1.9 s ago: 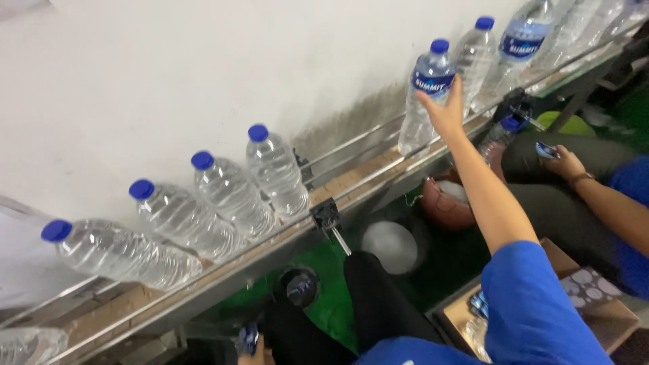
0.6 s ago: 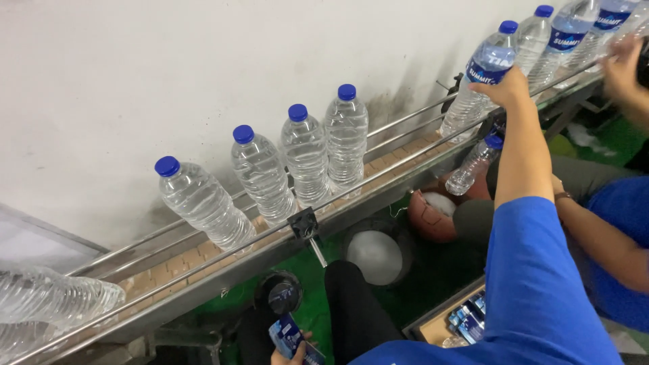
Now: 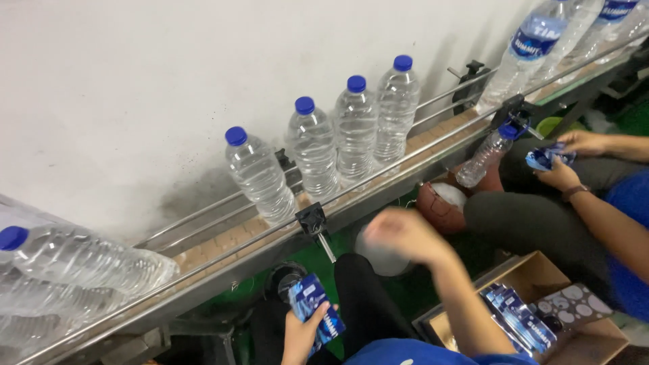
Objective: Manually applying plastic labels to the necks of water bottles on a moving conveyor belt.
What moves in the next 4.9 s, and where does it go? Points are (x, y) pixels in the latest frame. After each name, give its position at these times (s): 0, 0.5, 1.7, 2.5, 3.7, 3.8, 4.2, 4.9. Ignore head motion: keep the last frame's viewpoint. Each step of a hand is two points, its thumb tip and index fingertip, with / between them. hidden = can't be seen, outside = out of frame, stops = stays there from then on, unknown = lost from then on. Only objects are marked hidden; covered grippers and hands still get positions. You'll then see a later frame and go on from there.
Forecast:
stack of blue labels: (315, 312) (324, 315) (338, 322) (301, 318) (331, 327) (331, 325) (331, 322) (307, 314)
blue Summit sleeve label: hidden (364, 140) (427, 50) (427, 50) (427, 50) (427, 50) hidden hidden
blue Summit sleeve label: hidden hidden (376, 73) (473, 40) stops
blue Summit sleeve label: hidden hidden hidden outside (281, 146) (296, 148) (337, 135) (401, 111)
left hand: (327, 303)/(327, 303) (333, 298)/(344, 306) (346, 324)/(353, 316) (304, 300)/(322, 306) (349, 327)/(348, 336) (348, 325)/(348, 335) (342, 323)/(346, 313) (317, 304)/(316, 298)
right hand: (371, 236)/(369, 233) (382, 148)/(392, 145) (379, 63)/(386, 55) (311, 302)/(310, 294) (312, 134)/(347, 80) (323, 139)/(357, 93) (349, 134)/(384, 80) (316, 324)/(330, 306)

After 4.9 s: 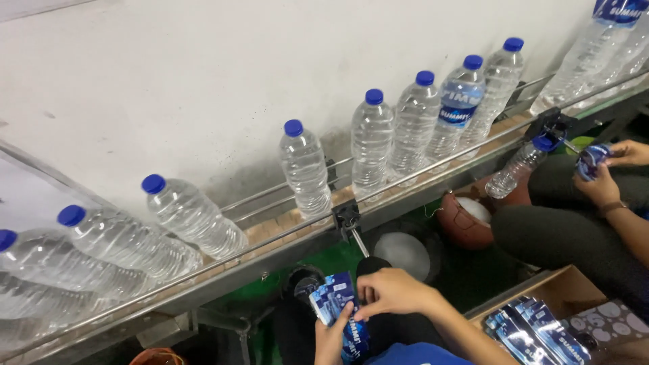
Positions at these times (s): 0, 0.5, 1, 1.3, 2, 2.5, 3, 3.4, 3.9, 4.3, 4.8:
stack of blue labels: (340, 312) (342, 316) (344, 324) (343, 319) (349, 321) (352, 328) (344, 314) (357, 324) (355, 328) (361, 324) (363, 320)
blue Summit sleeve label: hidden (365, 206) (446, 88) (495, 73) (495, 73) (495, 73) (495, 73) (495, 73) (495, 73) hidden hidden
blue Summit sleeve label: hidden hidden hidden hidden (354, 194) (362, 113) (415, 97) stops
blue Summit sleeve label: hidden hidden hidden hidden hidden hidden hidden (293, 253) (359, 121) (395, 104) (445, 81)
left hand: (350, 303)/(348, 297) (356, 304)/(359, 314) (354, 320)/(353, 314) (356, 314)/(356, 313) (357, 306)/(368, 318) (362, 324)/(366, 315) (357, 305)/(353, 298) (356, 306)/(376, 319) (361, 314)/(375, 326) (371, 311)/(380, 322) (374, 317)/(378, 314)
right hand: (355, 319)/(367, 304) (384, 209)/(382, 199) (436, 81)/(464, 45) (382, 210)/(382, 206) (365, 202)/(367, 199) (368, 120)/(383, 79) (355, 321)/(359, 300) (357, 236)/(355, 230) (356, 128)/(381, 77) (388, 100)/(414, 70) (443, 77)/(477, 52)

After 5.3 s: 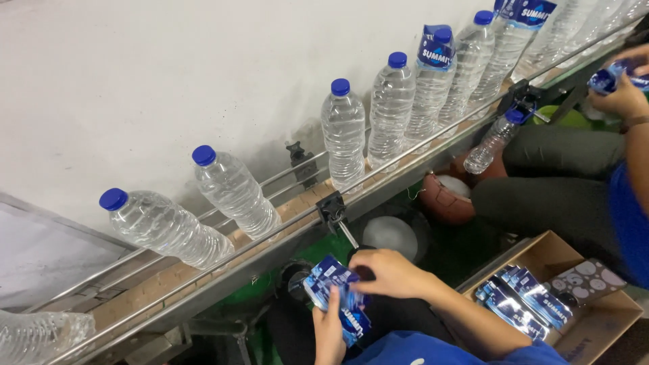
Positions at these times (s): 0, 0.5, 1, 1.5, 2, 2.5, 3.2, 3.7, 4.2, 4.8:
stack of blue labels: (337, 302) (352, 315) (347, 312) (348, 309) (336, 312) (346, 314) (345, 314) (356, 304) (347, 314) (358, 319)
blue Summit sleeve label: (340, 283) (395, 61) (412, 74) (451, 71) (492, 53) (492, 53) (492, 53) hidden hidden hidden
blue Summit sleeve label: hidden hidden hidden hidden (350, 291) (384, 79) (413, 97) (443, 87) stops
blue Summit sleeve label: hidden hidden hidden hidden hidden hidden hidden hidden (308, 285) (308, 120)
left hand: (333, 286)/(338, 283) (358, 299)/(370, 312) (361, 307)/(365, 313) (368, 308)/(367, 306) (338, 294)/(349, 290) (352, 297)/(365, 311) (356, 314)/(362, 306) (369, 299)/(365, 294) (344, 294)/(365, 304) (368, 305)/(375, 316)
right hand: (349, 289)/(353, 276) (384, 63)/(386, 51) (398, 80)/(441, 43) (427, 86)/(478, 44) (353, 290)/(351, 280) (370, 83)/(370, 70) (388, 116)/(414, 64) (376, 272)/(361, 251) (345, 267)/(338, 261) (313, 126)/(327, 73)

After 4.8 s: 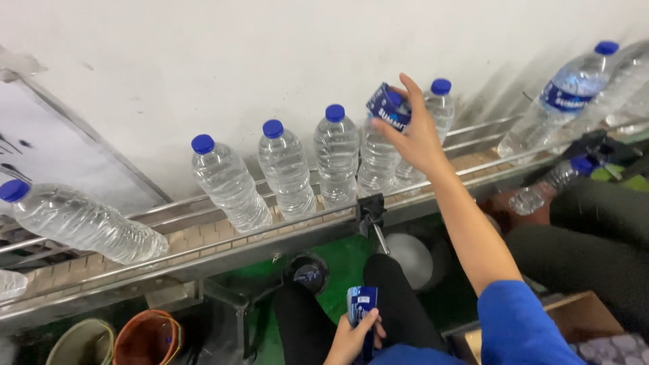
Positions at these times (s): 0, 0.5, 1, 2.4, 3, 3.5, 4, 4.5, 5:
stack of blue labels: (363, 319) (348, 308) (345, 301) (340, 306) (349, 311) (331, 299) (347, 314) (348, 309) (347, 305)
blue Summit sleeve label: (390, 108) (614, 61) stops
blue Summit sleeve label: hidden hidden (346, 262) (481, 96) (502, 110) (637, 79) stops
blue Summit sleeve label: hidden hidden hidden hidden hidden (346, 281) (399, 111) (450, 114) (485, 114)
left hand: (377, 309)/(380, 321) (362, 309)/(364, 308) (350, 286)/(348, 278) (350, 312)/(356, 305) (367, 310)/(366, 307) (331, 281)/(341, 279) (353, 298)/(367, 314) (359, 300)/(366, 311) (361, 315)/(365, 307)
right hand: (374, 123)/(400, 76) (374, 250)/(373, 218) (357, 287)/(358, 281) (459, 102)/(506, 72) (478, 120)/(535, 92) (355, 282)/(353, 278) (394, 106)/(399, 83) (429, 124)/(476, 84) (456, 126)/(506, 88)

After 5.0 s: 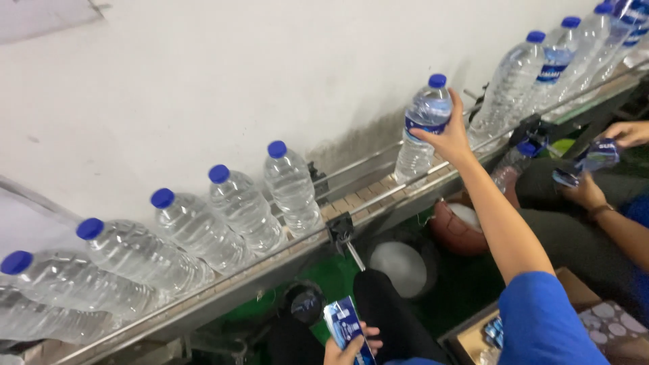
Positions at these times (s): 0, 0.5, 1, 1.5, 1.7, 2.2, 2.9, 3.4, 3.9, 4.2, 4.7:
stack of blue labels: (347, 326) (343, 324) (336, 335) (333, 342) (340, 332) (340, 330) (347, 329) (335, 338) (352, 328) (344, 334) (344, 330)
blue Summit sleeve label: (427, 119) (442, 111) (442, 111) (442, 111) (442, 111) (442, 111) (442, 111) (442, 111) hidden hidden hidden
blue Summit sleeve label: hidden hidden (323, 204) (351, 131) (366, 150) (400, 133) (487, 95) stops
blue Summit sleeve label: hidden hidden hidden hidden hidden hidden (347, 224) (397, 108) (432, 119) (469, 104) (469, 104)
left hand: (362, 334)/(365, 324) (354, 316)/(359, 316) (352, 318)/(359, 336) (343, 337)/(348, 329) (349, 329)/(354, 319) (352, 324)/(353, 322) (351, 311)/(366, 323) (345, 336)/(350, 326) (367, 326)/(374, 321) (356, 326)/(344, 320) (343, 309)/(362, 314)
right hand: (413, 129)/(449, 88) (359, 300)/(356, 288) (351, 214)/(345, 200) (349, 135)/(367, 96) (356, 160)/(386, 121) (389, 148)/(422, 99) (371, 248)/(365, 240) (390, 116)/(420, 71) (413, 129)/(449, 90) (417, 153)/(459, 108) (359, 286)/(352, 282)

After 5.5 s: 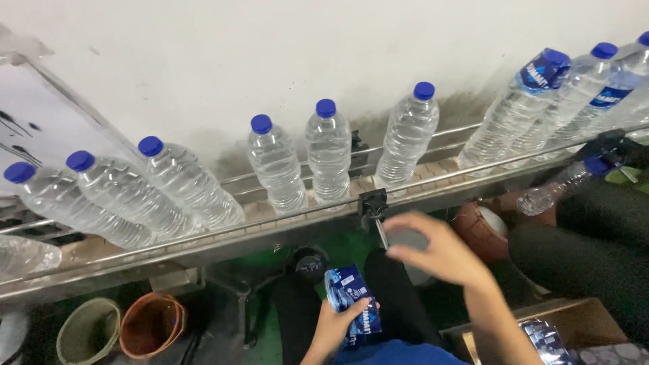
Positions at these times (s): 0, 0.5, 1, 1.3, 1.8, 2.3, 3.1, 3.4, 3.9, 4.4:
stack of blue labels: (353, 302) (356, 300) (346, 314) (345, 308) (343, 300) (346, 302) (343, 299) (351, 295) (335, 286) (343, 301)
blue Summit sleeve label: hidden (452, 151) (423, 106) (439, 120) (617, 79) stops
blue Summit sleeve label: hidden hidden hidden hidden hidden (397, 198) (473, 76) (486, 78) (552, 61) (552, 61)
blue Summit sleeve label: hidden hidden hidden hidden hidden hidden hidden hidden (347, 272) (484, 71)
left hand: (365, 297)/(363, 291) (362, 283)/(377, 297) (360, 299)/(366, 308) (355, 304)/(364, 301) (354, 295)/(354, 296) (350, 283)/(369, 297) (354, 295)/(360, 289) (363, 290)/(361, 287) (338, 273)/(348, 273) (350, 286)/(364, 295)
right hand: (390, 253)/(382, 228) (402, 187)/(397, 169) (397, 119)/(426, 79) (412, 134)/(460, 88) (397, 227)/(399, 201) (385, 217)/(381, 213) (428, 109)/(467, 50) (459, 84)/(482, 53) (358, 278)/(361, 269) (471, 74)/(481, 61)

